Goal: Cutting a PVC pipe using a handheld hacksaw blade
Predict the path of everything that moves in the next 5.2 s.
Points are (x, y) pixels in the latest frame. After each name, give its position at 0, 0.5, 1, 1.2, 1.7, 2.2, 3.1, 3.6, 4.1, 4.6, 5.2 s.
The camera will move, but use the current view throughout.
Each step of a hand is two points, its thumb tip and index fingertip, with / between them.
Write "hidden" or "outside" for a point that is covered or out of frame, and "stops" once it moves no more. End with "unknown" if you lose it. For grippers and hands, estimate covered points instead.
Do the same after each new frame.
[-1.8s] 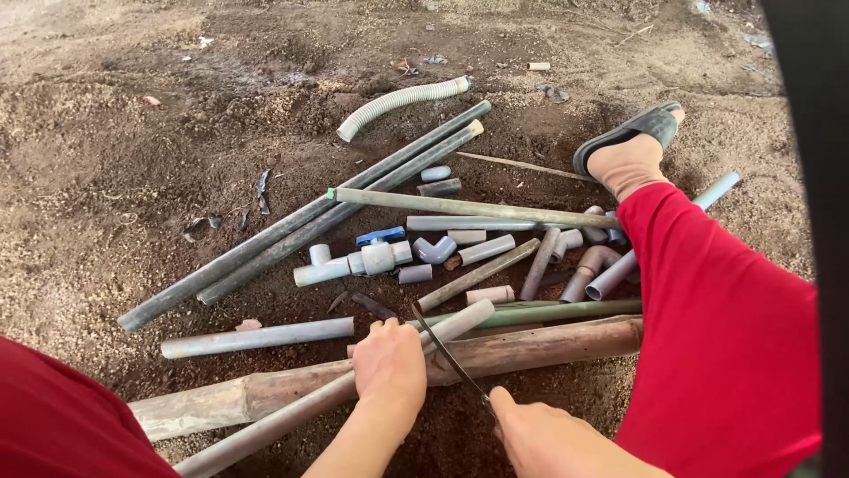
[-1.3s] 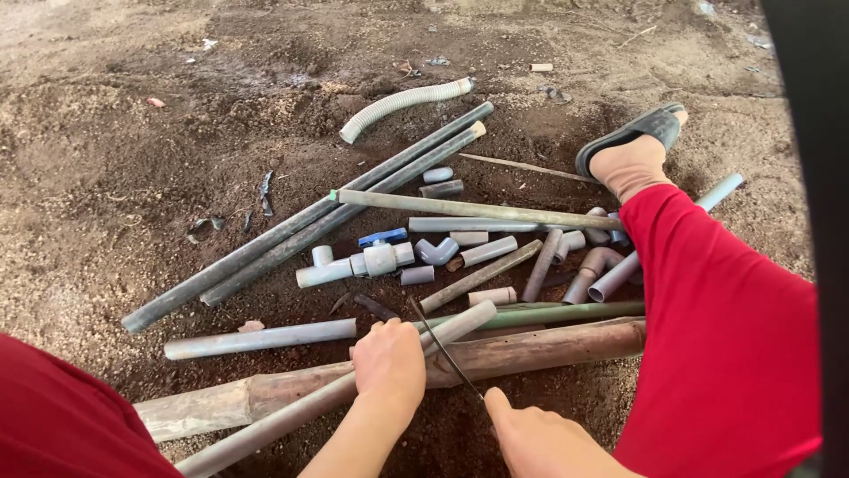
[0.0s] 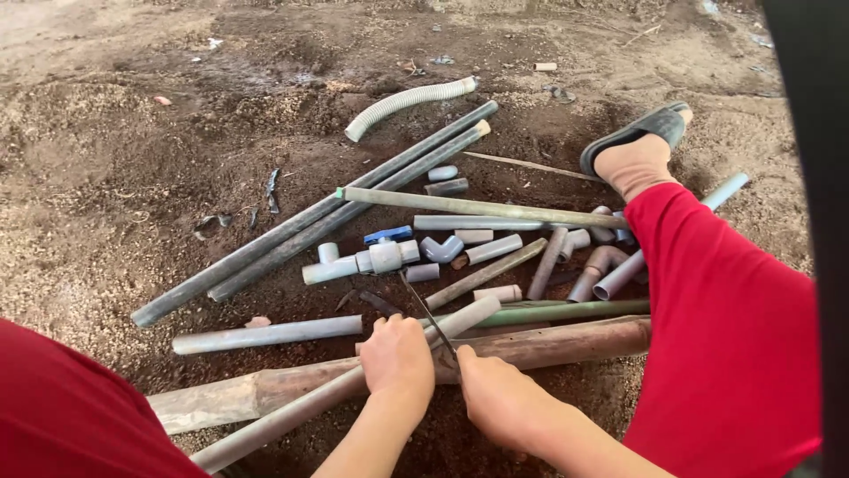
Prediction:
long grey PVC pipe: (341, 388) (344, 387) (346, 387) (345, 387) (346, 386) (344, 386) (350, 384) (348, 384) (351, 383) (353, 384) (358, 382)
hacksaw blade with black handle: (428, 316) (433, 315) (438, 325) (438, 328) (432, 315) (429, 318) (460, 350) (457, 349) (451, 340) (442, 327) (444, 330)
right hand: (476, 384)/(475, 382) (481, 387)/(478, 383) (486, 394)/(491, 393) (488, 401)/(488, 395) (481, 387)/(477, 378) (478, 387)/(474, 384) (510, 422)/(521, 416) (518, 447)/(527, 437) (494, 416)/(506, 408) (493, 397)/(488, 387) (493, 401)/(492, 393)

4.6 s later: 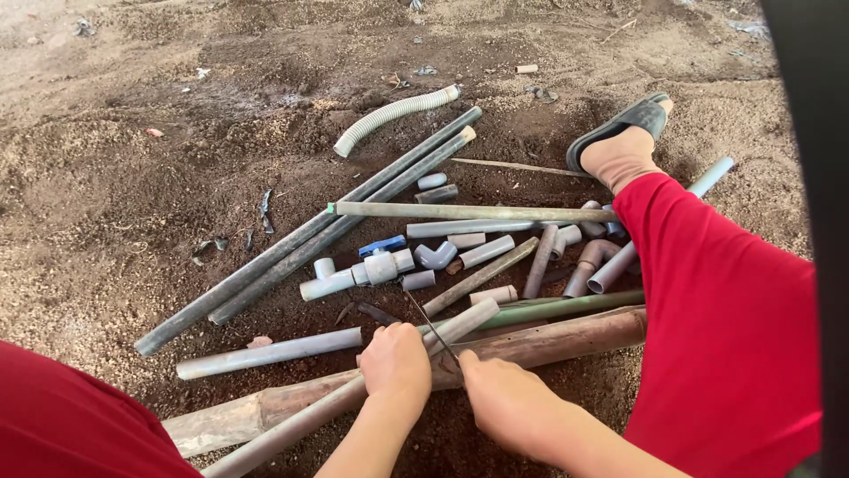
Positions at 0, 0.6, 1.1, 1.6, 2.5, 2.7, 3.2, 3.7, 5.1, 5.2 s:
hacksaw blade with black handle: (432, 329) (435, 333) (453, 353) (449, 346) (453, 348) (446, 340) (451, 349) stops
right hand: (486, 395)/(481, 385) (487, 398)/(485, 391) (512, 431)/(522, 424) (547, 458)/(498, 379) (545, 457)/(502, 380) (522, 427)/(483, 365) (540, 456)/(501, 382) (552, 469)/(505, 390) (538, 469)/(482, 379) (542, 442)/(493, 373)

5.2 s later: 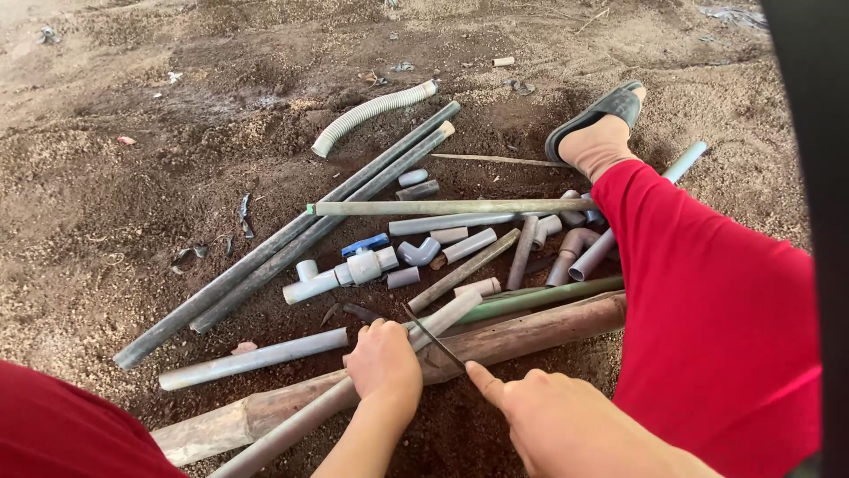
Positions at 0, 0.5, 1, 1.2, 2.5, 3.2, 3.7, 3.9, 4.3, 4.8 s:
long grey PVC pipe: (344, 390) (356, 393) (346, 394) (337, 392) (345, 388) (363, 378) (361, 379) stops
hacksaw blade with black handle: (436, 340) (422, 325) (433, 334) (447, 350) (426, 324) (432, 327) (410, 310) (428, 327) (411, 312) (427, 326)
right hand: (527, 432)/(479, 366) (488, 389)/(456, 343) (514, 422)/(477, 360) (543, 448)/(498, 387) (502, 409)/(462, 349) (518, 410)/(478, 354) (484, 374)/(449, 333) (526, 418)/(476, 355) (489, 381)/(446, 328) (514, 405)/(472, 349)

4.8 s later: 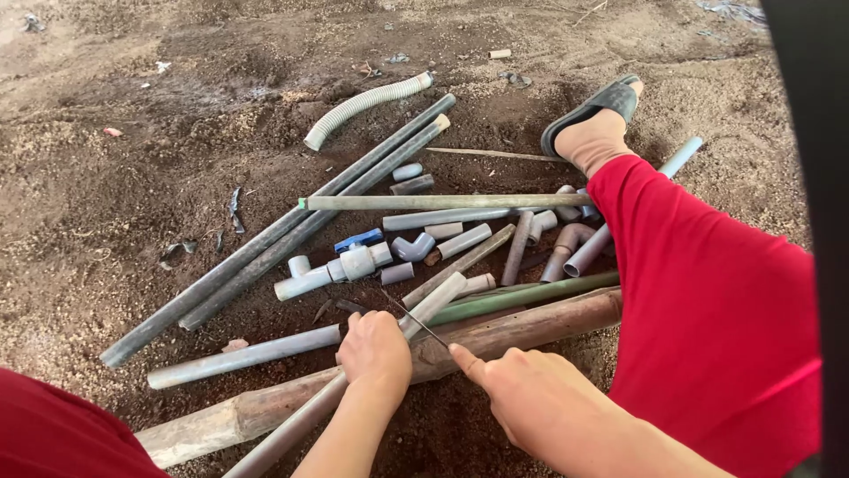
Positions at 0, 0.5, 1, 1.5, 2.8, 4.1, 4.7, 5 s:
long grey PVC pipe: (348, 378) (355, 378) (359, 379) (356, 361) (345, 354) (345, 352) (342, 358) (355, 363)
hacksaw blade with black handle: (419, 323) (409, 315) (431, 330) (434, 325) (400, 262) (417, 163) (419, 270) (426, 251)
left hand: (386, 336)/(389, 342) (393, 344)/(389, 345) (396, 352)/(390, 345) (411, 332)/(391, 337) (384, 283)/(384, 319) (382, 288)/(389, 321) (384, 288)/(404, 328) (420, 325)/(404, 313)
right hand: (507, 400)/(465, 344) (483, 380)/(449, 335) (514, 403)/(476, 353) (524, 406)/(506, 347) (466, 337)/(478, 343) (491, 269)/(495, 286) (483, 349)/(499, 357) (490, 351)/(500, 355)

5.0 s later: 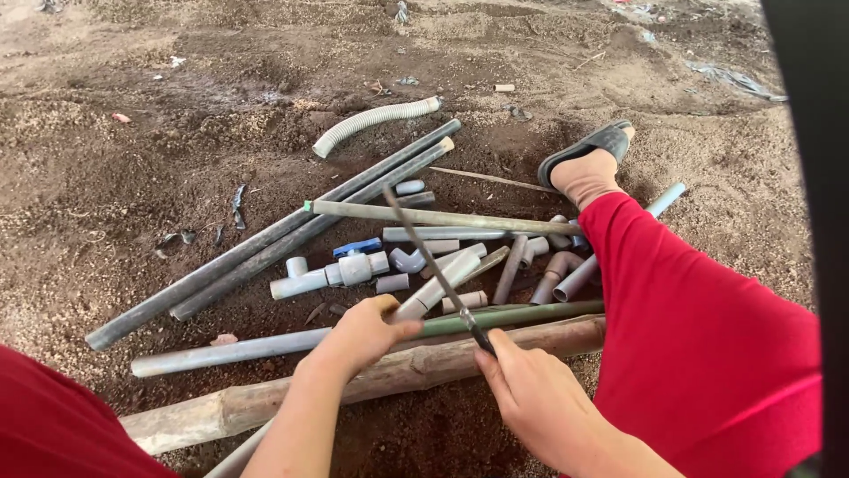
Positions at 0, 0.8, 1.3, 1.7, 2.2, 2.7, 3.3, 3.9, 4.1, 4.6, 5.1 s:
long grey PVC pipe: (348, 364) (378, 377) (370, 376) (334, 359) (347, 361) (340, 352) (347, 354) (344, 354) (337, 369) (341, 386) (339, 391)
hacksaw blade with black handle: (428, 259) (517, 219) (540, 214) (458, 250) (448, 275) (418, 282) (457, 272) (466, 269) (474, 284) (430, 316) (424, 328)
left hand: (415, 330)/(399, 319) (432, 307)/(419, 350) (464, 341)/(434, 344) (414, 333)/(395, 323) (413, 347)/(414, 353) (415, 322)/(401, 312) (432, 317)/(414, 327) (430, 321)/(416, 320) (417, 341)/(397, 338) (391, 358)/(394, 358) (410, 340)/(400, 360)
right hand: (483, 359)/(492, 364) (505, 276)/(498, 304) (507, 282)/(506, 272) (505, 320)/(487, 332) (501, 346)/(490, 368) (486, 356)/(485, 384) (502, 344)/(498, 374) (508, 345)/(500, 370) (507, 354)/(495, 379) (494, 385)/(494, 384) (476, 396)/(482, 400)

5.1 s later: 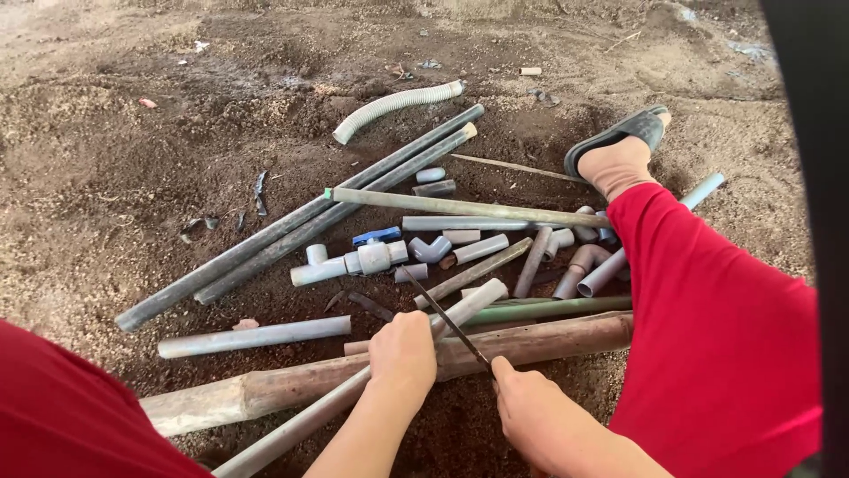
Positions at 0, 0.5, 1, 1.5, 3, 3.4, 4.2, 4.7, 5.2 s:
hacksaw blade with black handle: (447, 319) (428, 324) (406, 306) (413, 313) (412, 315) (439, 339) (438, 341) (416, 321) (424, 331)
left hand: (433, 331)/(422, 350) (400, 352)/(404, 355) (399, 347)/(401, 354) (403, 355)/(404, 362) (408, 359)/(409, 361) (405, 356)/(409, 359) stops
right hand: (501, 390)/(507, 394) (515, 419)/(472, 338) (483, 392)/(444, 321) (495, 401)/(455, 327) (488, 396)/(450, 328) (524, 436)/(479, 368) (527, 441)/(480, 367) (499, 411)/(455, 333) (506, 415)/(464, 345)

